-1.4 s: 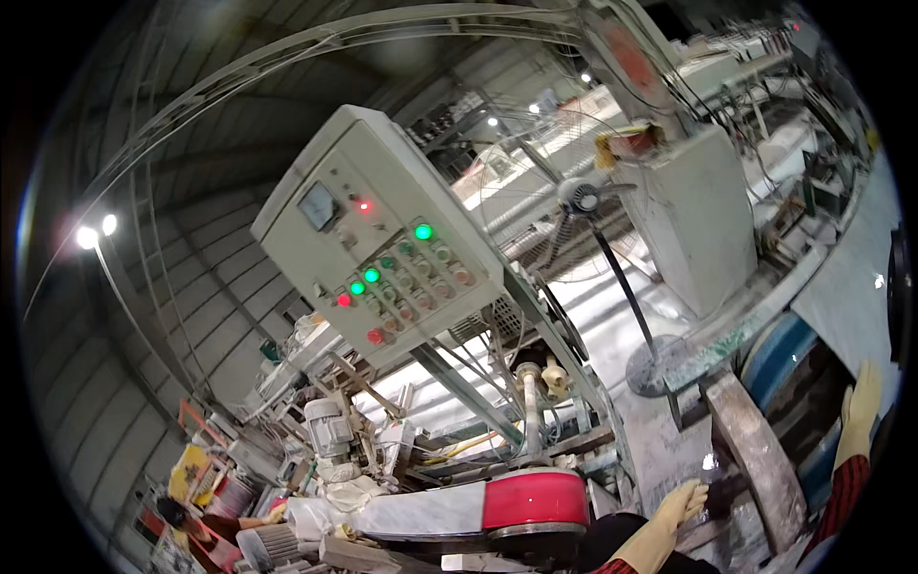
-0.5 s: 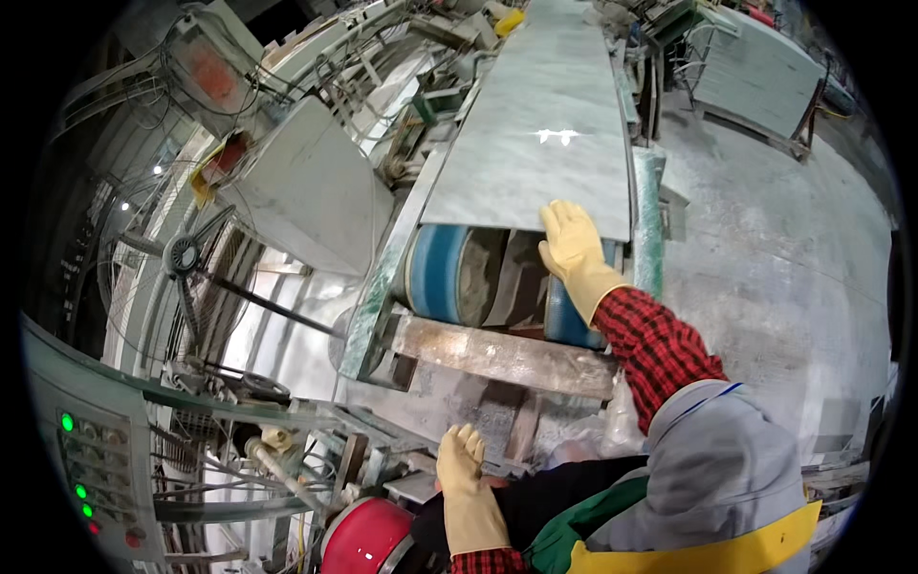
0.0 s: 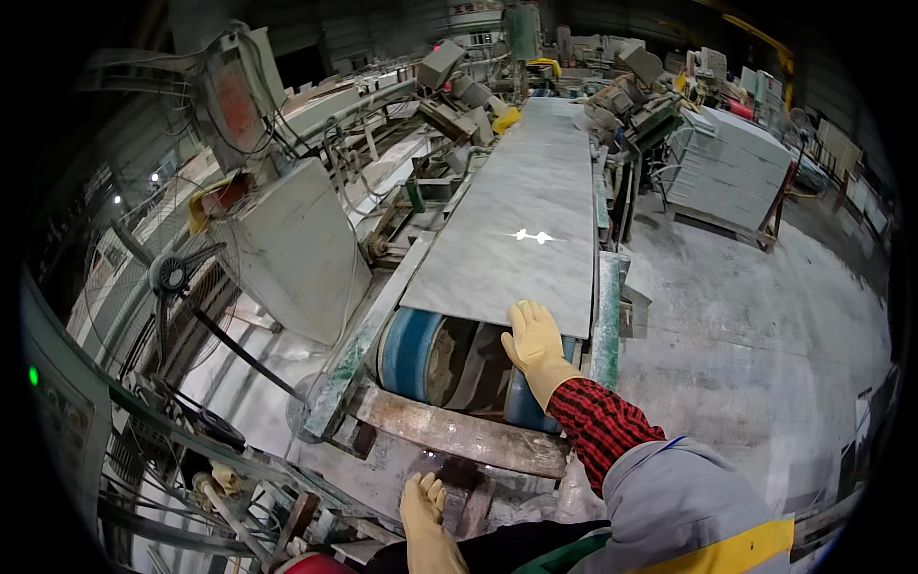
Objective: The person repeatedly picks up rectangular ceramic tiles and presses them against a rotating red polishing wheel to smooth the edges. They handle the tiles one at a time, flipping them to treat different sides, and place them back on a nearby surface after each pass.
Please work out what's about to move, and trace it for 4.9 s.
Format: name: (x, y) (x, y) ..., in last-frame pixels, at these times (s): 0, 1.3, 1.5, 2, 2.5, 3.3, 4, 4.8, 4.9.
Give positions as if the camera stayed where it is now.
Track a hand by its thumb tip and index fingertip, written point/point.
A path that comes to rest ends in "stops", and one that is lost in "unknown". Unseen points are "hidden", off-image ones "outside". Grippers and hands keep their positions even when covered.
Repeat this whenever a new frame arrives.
grey marbled rectangular tile: (499, 294) (499, 294) (499, 294) (494, 278) (487, 277) (316, 518) outside outside outside
left hand: (409, 479)/(417, 474) (408, 490)/(418, 480) (423, 473)/(429, 468) (405, 493)/(414, 489) (404, 505)/(412, 500) (319, 507)/(333, 482) outside outside outside
right hand: (509, 333)/(515, 313) (493, 340)/(500, 324) (520, 322)/(519, 301) (508, 294)/(512, 286) (512, 281)/(515, 265) (390, 466)/(359, 466) (324, 524)/(337, 514) (312, 541)/(318, 527) (312, 539)/(317, 525)

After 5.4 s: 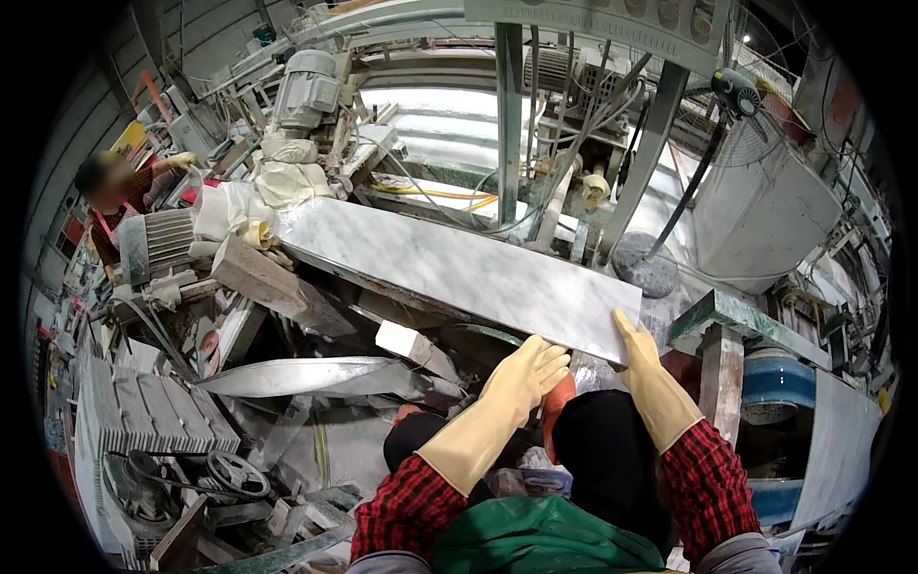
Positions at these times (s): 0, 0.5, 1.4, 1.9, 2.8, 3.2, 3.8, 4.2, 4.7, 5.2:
grey marbled rectangular tile: (509, 284) (496, 282) (540, 283) (522, 281) stops
left hand: (541, 339)/(552, 345) (537, 342)/(549, 345) (501, 343)/(510, 344) (504, 342)/(516, 347) (509, 348)/(518, 353) (507, 348)/(517, 352) (510, 350)/(521, 359) (511, 349)/(505, 378) stops
right hand: (618, 311)/(616, 311) (603, 313)/(599, 307) (580, 302)/(577, 294) (602, 300)/(595, 299) (604, 305)/(593, 302) (597, 307)/(584, 304) (596, 310)/(582, 305) stops

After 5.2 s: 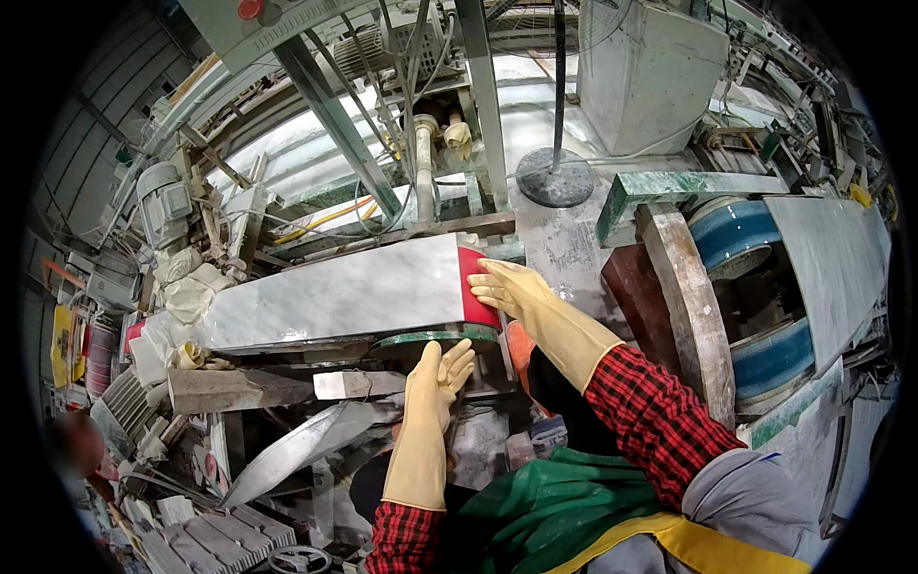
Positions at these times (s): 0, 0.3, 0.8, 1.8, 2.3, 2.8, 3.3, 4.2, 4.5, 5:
left hand: (432, 342)/(440, 372) (432, 342)/(440, 372) (433, 342)/(440, 372) (436, 344)/(441, 375) (437, 346)/(441, 375) (436, 343)/(442, 374) (435, 341)/(442, 371) (434, 344)/(441, 375) (437, 346)/(449, 365) (434, 348)/(457, 348)
right hand: (500, 264)/(483, 262) (496, 265)/(480, 264) (496, 268)/(479, 266) (494, 271)/(477, 269) (493, 271)/(477, 270) (488, 270)/(476, 272) (492, 265)/(474, 271) (496, 261)/(477, 268) (499, 257)/(481, 262) (661, 221)/(660, 209)

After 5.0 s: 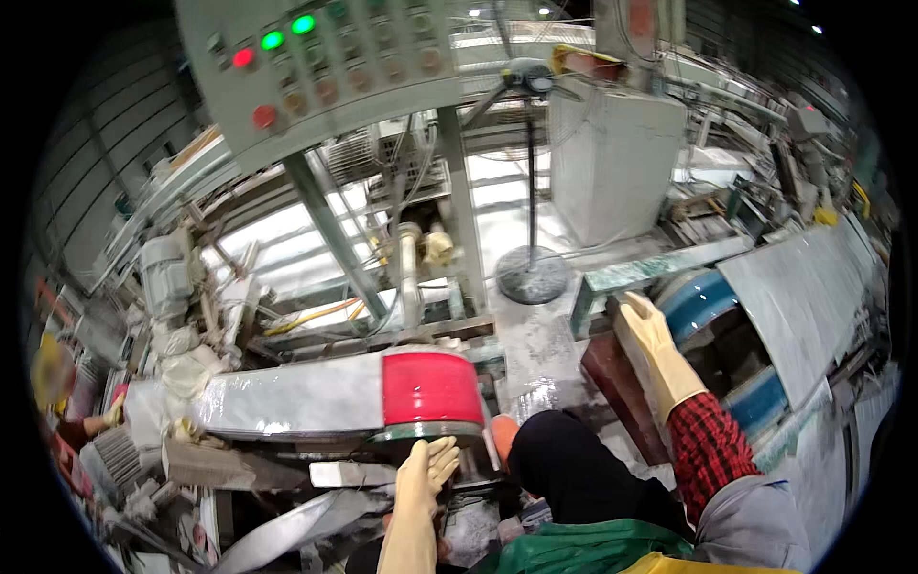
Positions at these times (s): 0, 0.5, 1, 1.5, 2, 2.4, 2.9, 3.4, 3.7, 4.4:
grey marbled rectangular tile: (775, 313) (775, 313) (774, 317) (759, 311) (768, 315) (769, 313) (752, 314) (763, 315) (770, 310) (761, 315)
left hand: (426, 440)/(447, 440) (428, 475)/(437, 477) (428, 481)/(439, 481) (450, 458)/(459, 459) (440, 449)/(452, 447) (456, 452)/(467, 450) stops
right hand: (630, 308)/(629, 297) (757, 354)/(776, 328) (761, 332)/(767, 326) (769, 349)/(764, 335) (798, 319)/(794, 315) (787, 336)/(784, 343) stops

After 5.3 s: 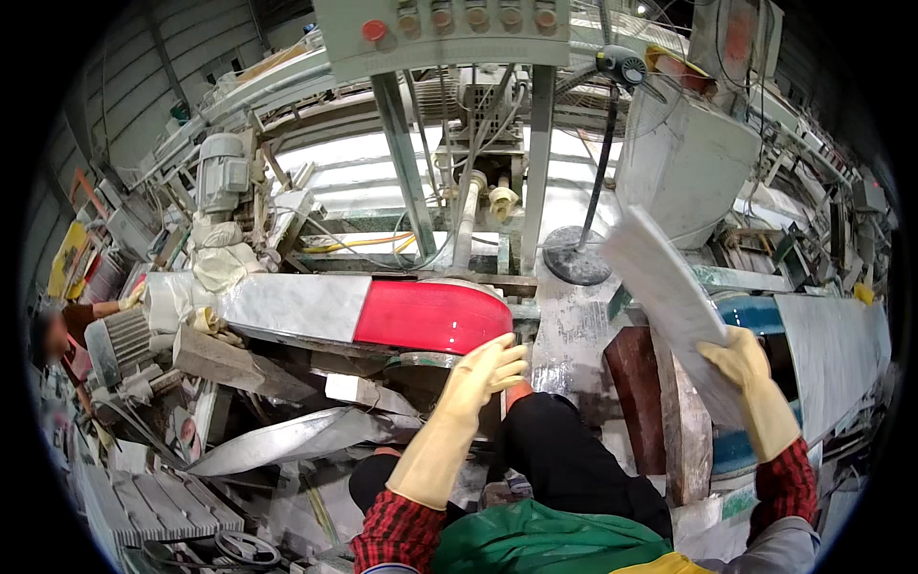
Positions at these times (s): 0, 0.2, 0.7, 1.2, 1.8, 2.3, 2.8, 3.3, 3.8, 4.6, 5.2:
grey marbled rectangular tile: (677, 309) (542, 307) (410, 311) (443, 311) (465, 312) (462, 313) (452, 312) (444, 314) (432, 315) (433, 319) (423, 316)
left hand: (494, 346)/(503, 338) (524, 353)/(519, 316) (409, 317)/(425, 297) (417, 320)/(440, 301) (428, 322)/(451, 305) (429, 353)/(454, 352) (419, 381)/(441, 379) (425, 390)/(444, 386) (426, 390)/(443, 386) (413, 389)/(428, 385) (414, 394)/(428, 389)
right hand: (703, 349)/(706, 340) (610, 327)/(602, 311) (541, 287)/(545, 240) (584, 293)/(575, 286) (590, 293)/(585, 282) (581, 296)/(579, 284) (572, 298)/(571, 288) (563, 300)/(564, 293) (553, 297)/(554, 303) (546, 290)/(542, 297) (537, 292)/(538, 294)

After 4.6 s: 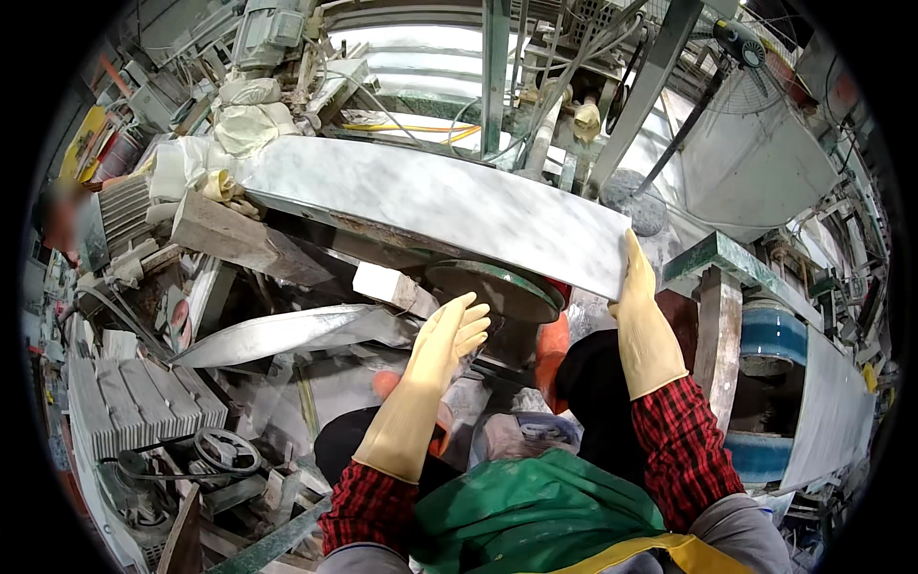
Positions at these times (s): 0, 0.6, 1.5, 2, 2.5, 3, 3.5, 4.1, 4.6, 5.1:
grey marbled rectangular tile: (502, 222) (491, 216) (477, 203) stops
left hand: (458, 300)/(472, 298) (459, 307)/(471, 302) (484, 301)/(494, 298) (470, 306)/(483, 303) (498, 293)/(511, 289) (496, 321)/(500, 322) (489, 388)/(488, 394) (506, 397)/(503, 408) (503, 395)/(500, 403) (514, 392)/(510, 406)
right hand: (631, 228)/(615, 234) (619, 227)/(613, 229) (590, 240)/(597, 217) (588, 230)/(595, 215) (611, 230)/(620, 221) (772, 386)/(795, 378) (773, 424)/(794, 420) stops

